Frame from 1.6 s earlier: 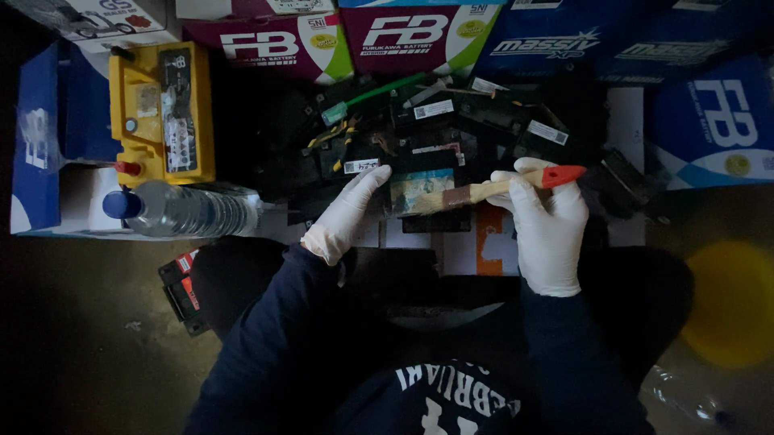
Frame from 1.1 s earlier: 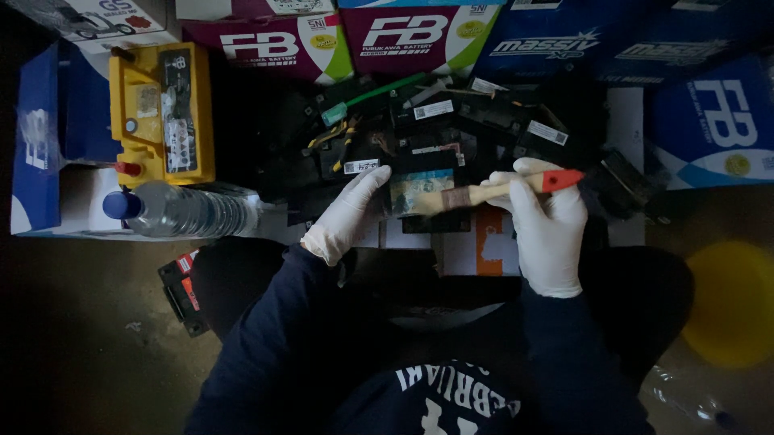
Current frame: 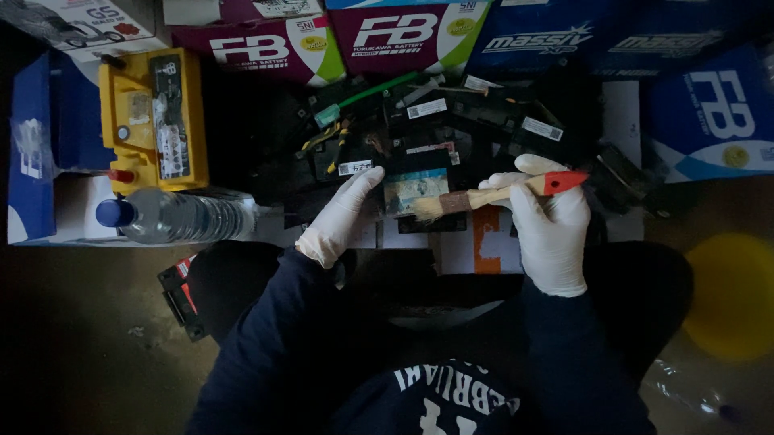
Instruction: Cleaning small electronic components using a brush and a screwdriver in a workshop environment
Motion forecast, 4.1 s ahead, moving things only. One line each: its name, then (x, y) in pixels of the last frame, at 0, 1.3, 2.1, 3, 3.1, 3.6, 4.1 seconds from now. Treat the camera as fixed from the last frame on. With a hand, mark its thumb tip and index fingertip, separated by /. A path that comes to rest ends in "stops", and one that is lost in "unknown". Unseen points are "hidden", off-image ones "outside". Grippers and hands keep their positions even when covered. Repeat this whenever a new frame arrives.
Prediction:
wooden paintbrush with red handle tip: (498, 195) (523, 191) (546, 168) (526, 166) (532, 166) (542, 164) (533, 145)
left hand: (376, 171)/(373, 169) (382, 167)/(372, 167) (385, 170)/(373, 167) (398, 172)/(380, 165) (396, 176)/(380, 167) (401, 191)/(387, 163) (401, 196)/(392, 159)
right hand: (504, 182)/(514, 166) (555, 176)/(562, 159) (574, 155)/(572, 149) (560, 152)/(554, 150) (567, 150)/(559, 153) (586, 149)/(567, 161) (593, 147)/(553, 142)

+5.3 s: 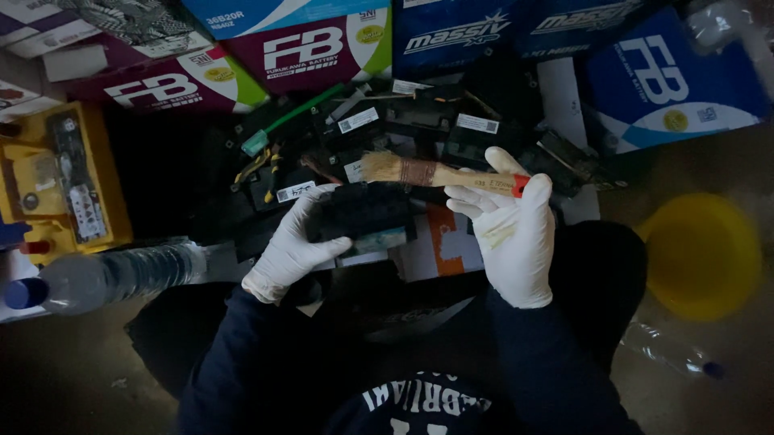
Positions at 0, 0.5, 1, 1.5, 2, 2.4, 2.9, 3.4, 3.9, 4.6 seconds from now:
wooden paintbrush with red handle tip: (450, 176) (449, 178) (450, 181) (446, 184) (423, 188) (403, 210) (371, 190) (380, 180) (379, 184) (374, 187)
left hand: (354, 242)/(338, 184) (363, 260)/(351, 191) (361, 258)/(353, 196) (362, 260)/(353, 194) (329, 221)/(320, 201) (397, 237)/(416, 214) (395, 203)/(383, 213) (400, 207)/(402, 189) stops
right hand: (546, 182)/(488, 156) (547, 186)/(494, 157) (507, 194)/(490, 166) (470, 206)/(481, 196) (434, 208)/(436, 210) (414, 236)/(430, 243) (402, 238)/(422, 213) (409, 233)/(432, 202) stops

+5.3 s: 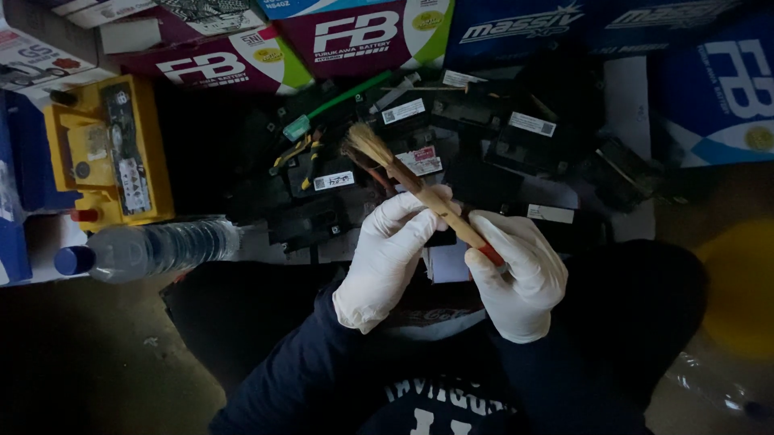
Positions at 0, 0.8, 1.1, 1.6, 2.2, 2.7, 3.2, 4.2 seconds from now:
wooden paintbrush with red handle tip: (424, 193) (419, 214) (419, 214) (412, 206) (408, 198) (402, 189) (397, 192) (414, 203)
left hand: (437, 215)/(447, 194) (445, 235)/(452, 201) (443, 233)/(451, 200) (433, 223)/(441, 190) (422, 214)/(430, 186) (418, 199)/(424, 182) (432, 209)/(421, 197) (450, 220)/(430, 219)
right hand: (461, 241)/(483, 217) (464, 257)/(503, 230) (466, 255)/(496, 232) (472, 262)/(499, 241) (478, 255)/(496, 240) (480, 249)/(489, 227) (462, 234)/(475, 215) (443, 246)/(468, 221)

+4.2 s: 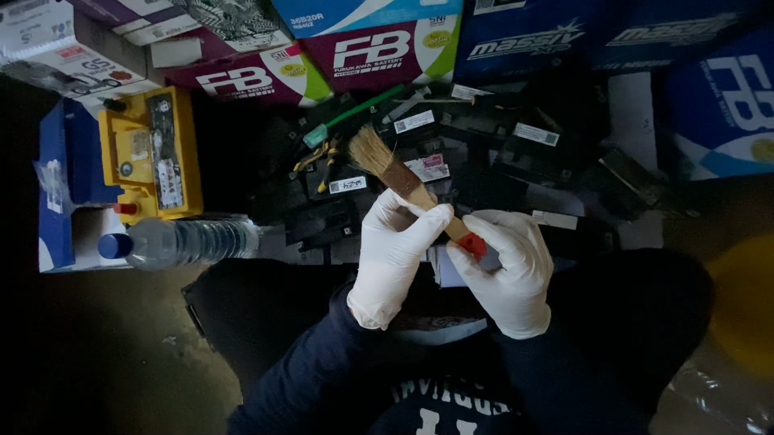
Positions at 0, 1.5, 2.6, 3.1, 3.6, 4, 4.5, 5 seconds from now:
wooden paintbrush with red handle tip: (418, 196) (534, 187) (475, 199) (458, 215) (511, 212) (464, 231) (460, 241) (434, 272)
small black battery with blue label: hidden (415, 214) (368, 215) (376, 216) (378, 205) (404, 200) (405, 206) (411, 206)
left hand: (452, 213)/(433, 212) (418, 256)/(387, 173) (327, 204)/(362, 211) (353, 201)/(380, 208) (356, 193)/(377, 196) (375, 195)/(357, 182) (378, 191)/(368, 188) (379, 192)/(373, 186)
right hand: (445, 237)/(468, 212) (545, 178)/(552, 170) (501, 184)/(507, 171) (465, 212)/(475, 211) (520, 205)/(531, 200) (456, 232)/(452, 226) (451, 245)/(450, 240) (434, 274)/(429, 269)

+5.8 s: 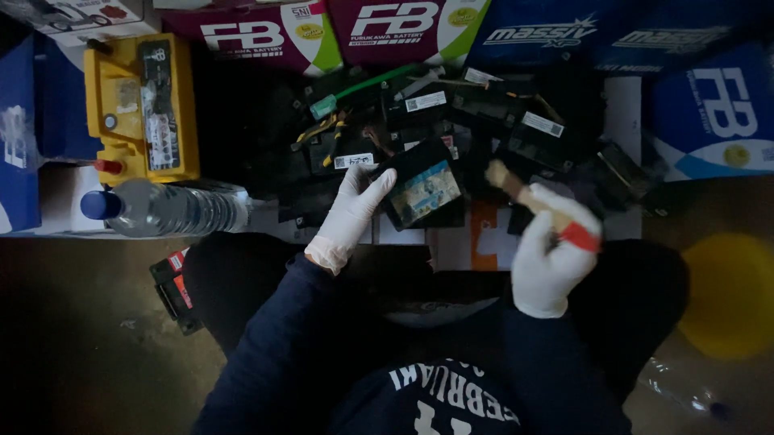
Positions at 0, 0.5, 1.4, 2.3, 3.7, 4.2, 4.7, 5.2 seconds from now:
wooden paintbrush with red handle tip: (542, 208) (484, 187) (522, 170) (418, 203) (561, 181) (515, 194) (477, 207) (477, 206)
small black battery with blue label: (422, 186) (421, 193) (418, 185) (423, 176) (449, 193) (444, 196) stops
left hand: (397, 173)/(385, 167) (419, 205)/(395, 171) (409, 214)/(382, 160) (410, 214)/(386, 164) (454, 224)/(417, 133) (455, 233)/(424, 164) (451, 233)/(429, 177) (450, 231)/(430, 178)
right hand: (541, 201)/(541, 193) (481, 175)/(488, 172) (518, 165)/(522, 157) (410, 199)/(416, 195) (560, 173)/(569, 160) (517, 185)/(506, 178) (480, 197)/(471, 191) (478, 191)/(474, 188)

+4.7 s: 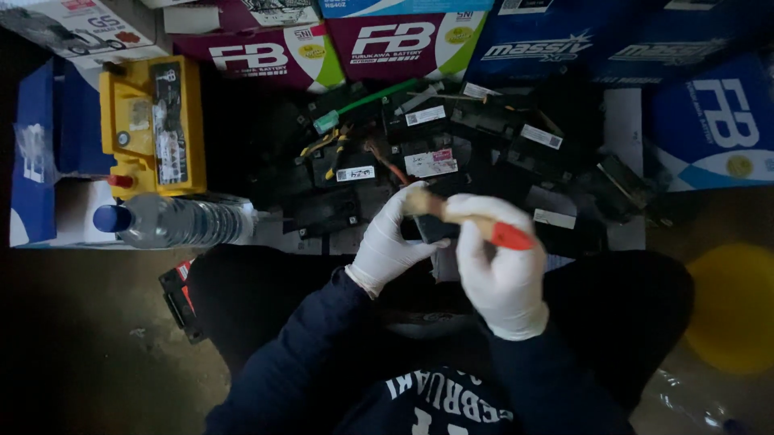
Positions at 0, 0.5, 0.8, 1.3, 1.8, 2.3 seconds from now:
wooden paintbrush with red handle tip: (469, 220) (468, 218) (553, 189) (523, 194) (503, 213) (482, 229)
right hand: (471, 210)/(463, 204) (469, 203)/(465, 201) (561, 184)/(563, 172) (528, 187)/(527, 181) (507, 200)/(499, 199) (490, 223)/(479, 213)

